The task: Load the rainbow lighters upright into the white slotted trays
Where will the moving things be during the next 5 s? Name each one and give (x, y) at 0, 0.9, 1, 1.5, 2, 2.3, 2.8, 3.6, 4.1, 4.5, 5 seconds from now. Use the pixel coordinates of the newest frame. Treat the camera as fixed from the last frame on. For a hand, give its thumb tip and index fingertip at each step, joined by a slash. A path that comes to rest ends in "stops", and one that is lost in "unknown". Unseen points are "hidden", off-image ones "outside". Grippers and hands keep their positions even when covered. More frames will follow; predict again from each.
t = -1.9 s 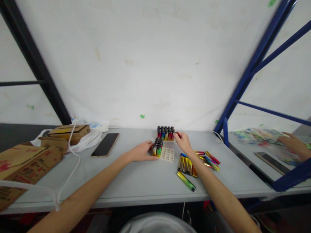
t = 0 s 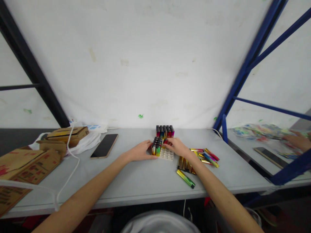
silver and gold lighter: hidden hidden hidden hidden (181, 154) (181, 140) (172, 132) (173, 138) (173, 138) (172, 137) (169, 138)
right hand: (163, 145)/(165, 147) (182, 163)/(181, 151) (182, 159)/(181, 149) (187, 150)/(182, 148) (183, 154)/(179, 154) (181, 144)/(180, 143) (170, 132)/(170, 130) (171, 132)/(175, 142) (171, 132)/(174, 141) (171, 131)/(172, 142) (167, 135)/(169, 138)

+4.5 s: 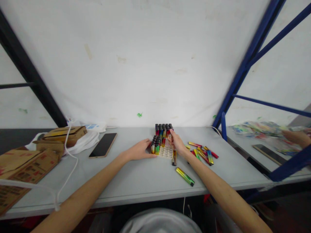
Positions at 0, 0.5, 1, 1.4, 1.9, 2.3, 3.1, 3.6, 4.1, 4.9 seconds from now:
silver and gold lighter: (172, 135) (168, 136) (164, 145) stops
silver and gold lighter: (174, 157) (174, 157) (174, 157) (174, 157) (174, 157) (174, 157) (182, 157) (184, 150) (178, 149) (178, 149)
green and gold lighter: (185, 176) (185, 176) (185, 176) (185, 176) (185, 176) (185, 176) (185, 176) (184, 160) (180, 161) (180, 161)
right hand: (170, 129)/(171, 140) (166, 134)/(168, 137) (163, 140)/(166, 141) (163, 143)/(166, 143) (161, 146)/(167, 148) (185, 140)/(185, 137) (183, 167)/(179, 160) (181, 158)/(179, 152) (203, 147)/(205, 142) (188, 141)/(189, 138)

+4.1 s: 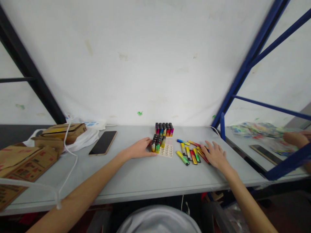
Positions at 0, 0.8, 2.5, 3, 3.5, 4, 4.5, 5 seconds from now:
red and gold lighter: hidden hidden hidden (175, 137) (175, 138) (173, 136) (164, 142) (163, 143)
right hand: (202, 146)/(204, 142) (188, 141)/(189, 137) unknown

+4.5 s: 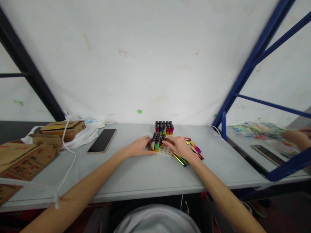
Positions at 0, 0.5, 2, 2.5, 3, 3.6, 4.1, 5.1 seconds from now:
red and gold lighter: hidden (184, 138) (183, 131) (177, 133) (180, 136) (178, 136) (177, 136) (164, 142)
right hand: (163, 142)/(168, 147) (161, 145)/(166, 148) (180, 131)/(179, 130) (176, 130)/(174, 134) (179, 130)/(182, 139) (177, 130)/(179, 140) (176, 128)/(177, 141) (164, 144)/(166, 142)

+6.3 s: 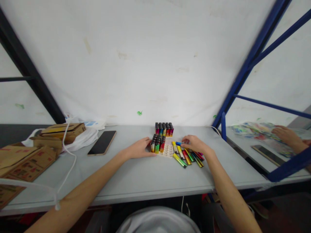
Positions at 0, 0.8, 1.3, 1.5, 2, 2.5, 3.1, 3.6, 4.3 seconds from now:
blue and gold lighter: (181, 144) (180, 137) (178, 138) (176, 140) (177, 135) (176, 134) (178, 139) (177, 139) (172, 137)
right hand: (180, 145)/(182, 143) (178, 131)/(178, 139) (175, 131)/(173, 138) (172, 134)/(171, 139) (171, 136)/(173, 139) (173, 133)/(172, 137) (176, 134)/(180, 144) (175, 134)/(179, 143) (170, 137)/(169, 139)

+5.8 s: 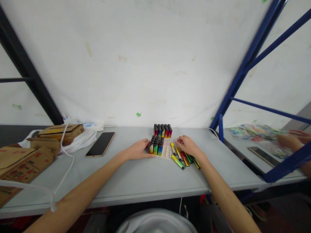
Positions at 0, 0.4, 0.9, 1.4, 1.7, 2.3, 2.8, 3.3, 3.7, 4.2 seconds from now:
silver and gold lighter: (179, 153) (179, 153) (179, 152) (178, 141) (175, 139) (175, 142) (177, 141) (178, 139) (178, 141) (177, 142)
right hand: (176, 142)/(178, 144) (174, 147)/(175, 147) (177, 153)/(175, 149) (176, 139)/(176, 137) (176, 138)/(176, 138) (173, 140)/(172, 139) (173, 139)/(172, 141) (176, 133)/(181, 142) (176, 136)/(181, 143) (174, 137)/(179, 146)

